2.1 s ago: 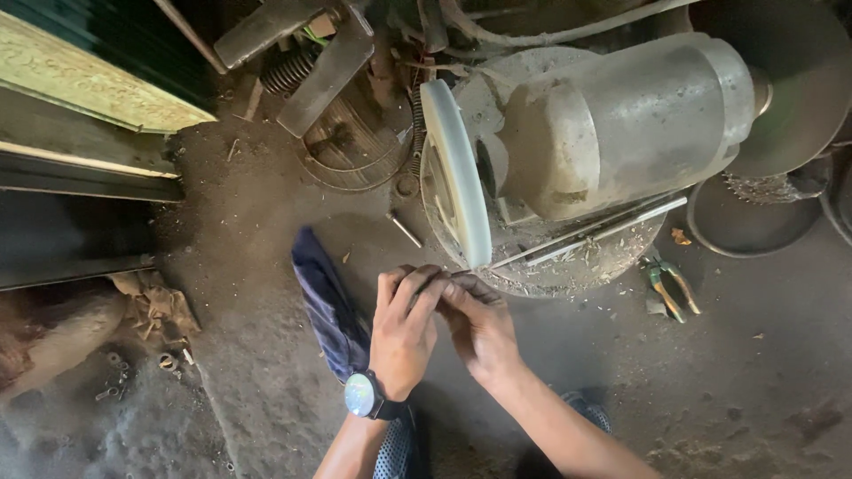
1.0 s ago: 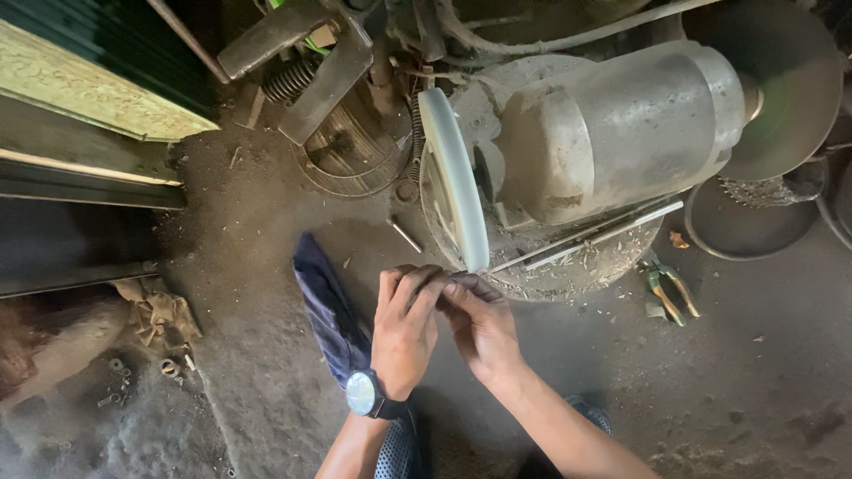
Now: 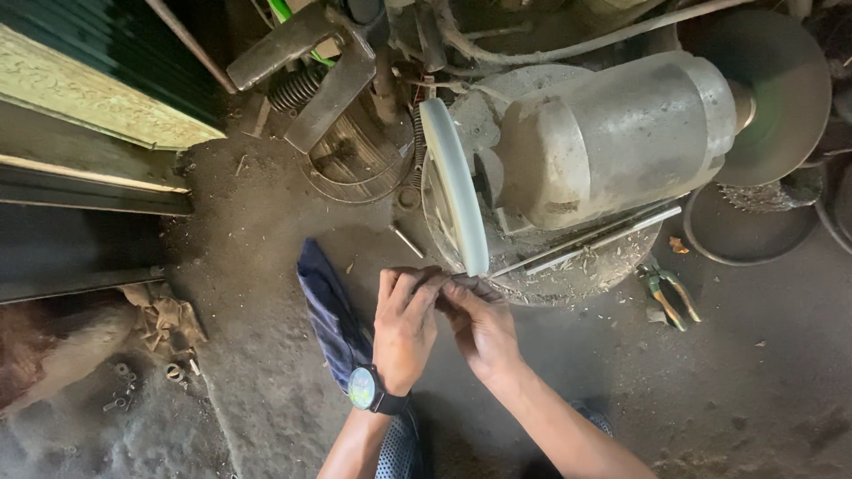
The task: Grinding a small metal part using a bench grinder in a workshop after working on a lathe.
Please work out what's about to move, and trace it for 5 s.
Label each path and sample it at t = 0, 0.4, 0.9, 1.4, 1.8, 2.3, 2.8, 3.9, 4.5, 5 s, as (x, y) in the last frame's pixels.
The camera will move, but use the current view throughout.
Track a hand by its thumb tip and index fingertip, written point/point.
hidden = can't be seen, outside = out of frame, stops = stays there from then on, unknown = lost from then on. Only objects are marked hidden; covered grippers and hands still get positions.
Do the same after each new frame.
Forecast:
small thin metal rod: (459, 275) (459, 275) (476, 385) (475, 416) (476, 426) (452, 317) (457, 280) stops
left hand: (430, 297)/(444, 274) (429, 299)/(441, 274) (451, 411)/(453, 382) (465, 425)/(465, 426) (465, 437)/(466, 434) (425, 356)/(437, 316) (429, 310)/(441, 273) (430, 299)/(438, 273) stops
right hand: (456, 287)/(453, 283) (455, 285)/(452, 281) (459, 395)/(465, 381) (464, 425)/(476, 413) (461, 433)/(475, 419) (451, 333)/(449, 319) (448, 297)/(446, 288) (449, 293)/(449, 288) stops

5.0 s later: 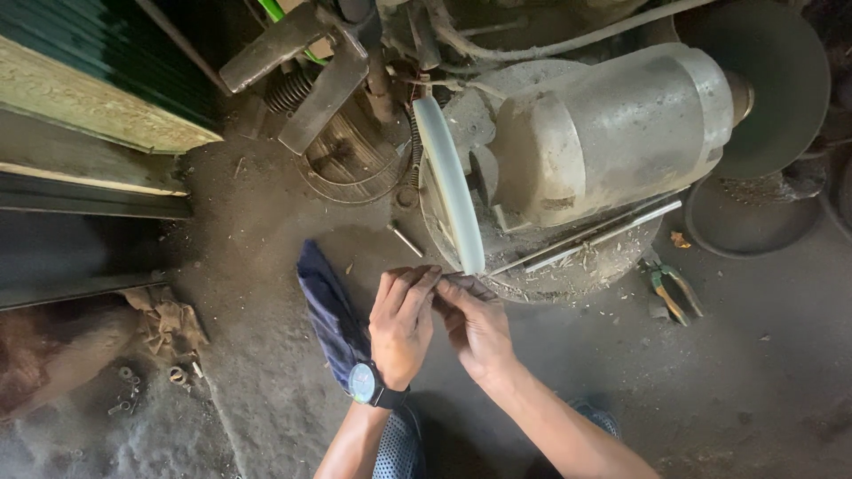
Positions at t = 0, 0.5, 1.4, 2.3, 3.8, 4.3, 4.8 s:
small thin metal rod: (453, 274) (452, 293) (479, 455) (478, 460) (483, 364) (472, 315) (469, 303)
left hand: (427, 293)/(434, 271) (428, 321)/(433, 293) (460, 445)/(459, 433) (460, 438)/(459, 432) (475, 392)/(469, 357) (467, 335)/(464, 308) (464, 325)/(460, 298)
right hand: (449, 286)/(448, 281) (451, 313)/(453, 307) (463, 440)/(476, 430) (466, 440)/(479, 432) (497, 369)/(502, 358) (484, 328)/(488, 314) (480, 316)/(483, 304)

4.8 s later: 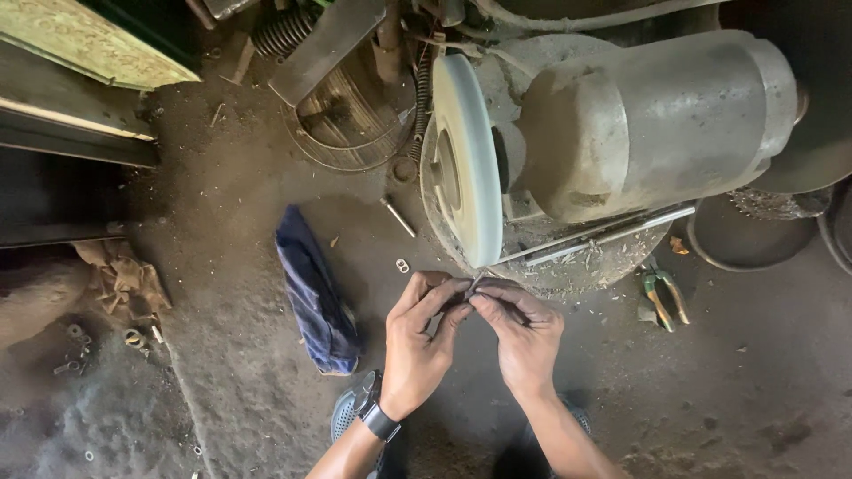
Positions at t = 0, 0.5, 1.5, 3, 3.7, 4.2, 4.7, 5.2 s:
small thin metal rod: (471, 287) (472, 285) (471, 282) (493, 405) (494, 408) (493, 409) (468, 291) (465, 287)
left hand: (465, 311)/(465, 281) (464, 308)/(466, 280) (462, 307)/(463, 279) (452, 423)/(481, 391) (458, 413)/(480, 393) (457, 404)/(483, 388) (454, 317)/(457, 290) (453, 312)/(454, 285)
right hand: (480, 302)/(484, 289) (478, 300)/(483, 285) (476, 298)/(481, 282) (486, 401)/(493, 394) (486, 404)/(494, 393) (489, 398)/(496, 391) (476, 305)/(479, 292) (471, 301)/(474, 287)

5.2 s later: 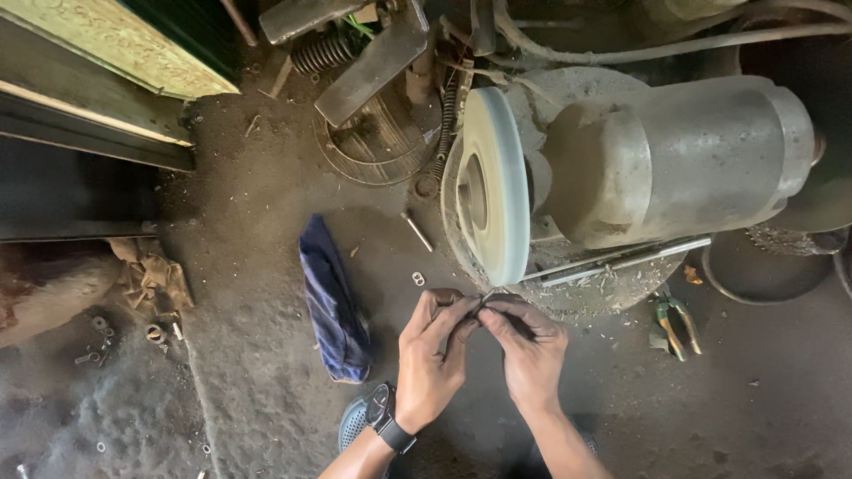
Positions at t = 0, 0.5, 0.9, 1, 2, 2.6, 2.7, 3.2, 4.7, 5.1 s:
small thin metal rod: (482, 302) (483, 300) (483, 299) (483, 299) (509, 425) (510, 433) (510, 433) (511, 436) (485, 301) (485, 301)
left hand: (471, 326)/(473, 299) (470, 325)/(473, 299) (471, 326)/(473, 299) (471, 326)/(473, 299) (471, 422)/(496, 408) (476, 438)/(499, 421) (476, 440)/(499, 420) (482, 443)/(502, 423) (473, 328)/(476, 302) (474, 327)/(477, 301)
right hand: (487, 316)/(490, 302) (487, 315)/(490, 301) (485, 314)/(489, 300) (486, 315)/(488, 301) (496, 421)/(510, 412) (498, 428)/(511, 419) (498, 428)/(510, 419) (500, 426)/(514, 423) (488, 315)/(490, 304) (488, 314)/(491, 302)

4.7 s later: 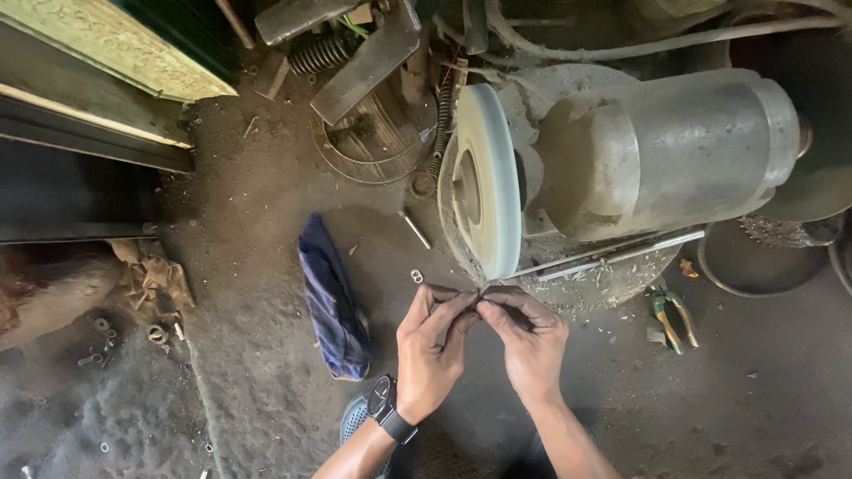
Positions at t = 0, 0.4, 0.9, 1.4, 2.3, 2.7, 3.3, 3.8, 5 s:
small thin metal rod: (481, 294) (480, 293) (480, 292) (480, 291) (507, 405) (507, 410) (508, 418) (491, 330) (479, 294)
left hand: (469, 320)/(471, 294) (470, 319)/(473, 293) (470, 318)/(473, 294) (471, 318)/(471, 293) (470, 412)/(499, 392) (476, 415)/(500, 401) (488, 420)/(500, 409) (469, 357)/(489, 333) (463, 324)/(470, 295)
right hand: (484, 308)/(486, 297) (484, 307)/(488, 295) (484, 306)/(487, 296) (484, 306)/(486, 295) (498, 409)/(507, 392) (503, 416)/(509, 401) (502, 417)/(514, 408) (501, 344)/(501, 331) (483, 309)/(486, 295)

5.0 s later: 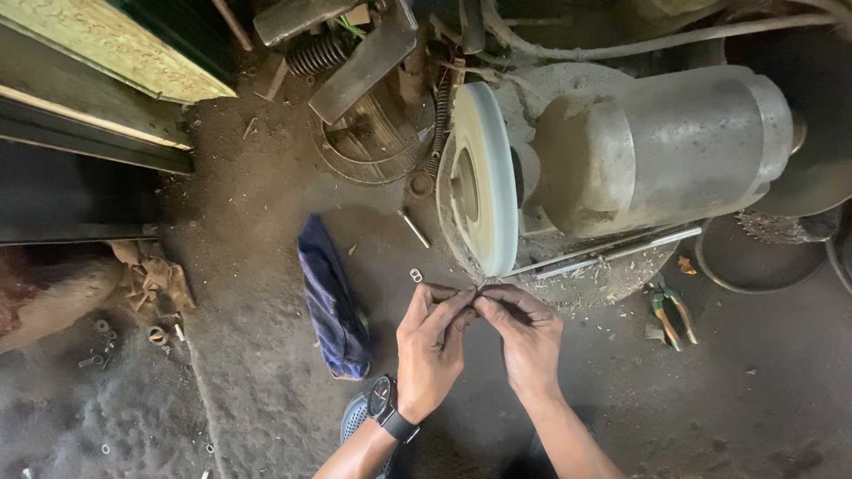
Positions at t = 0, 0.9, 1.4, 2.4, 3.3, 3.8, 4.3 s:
small thin metal rod: (478, 290) (477, 290) (483, 310) (506, 413) (507, 416) (502, 394) (528, 409)
left hand: (462, 320)/(469, 290) (463, 318)/(469, 290) (464, 339)/(470, 313) (491, 422)/(501, 404) (496, 422)/(505, 410) (485, 397)/(498, 387) (523, 417)/(530, 401)
right hand: (481, 306)/(485, 291) (483, 304)/(485, 291) (492, 327)/(491, 315) (499, 413)/(511, 404) (501, 415)/(514, 410) (503, 391)/(507, 384) (604, 249)/(613, 249)

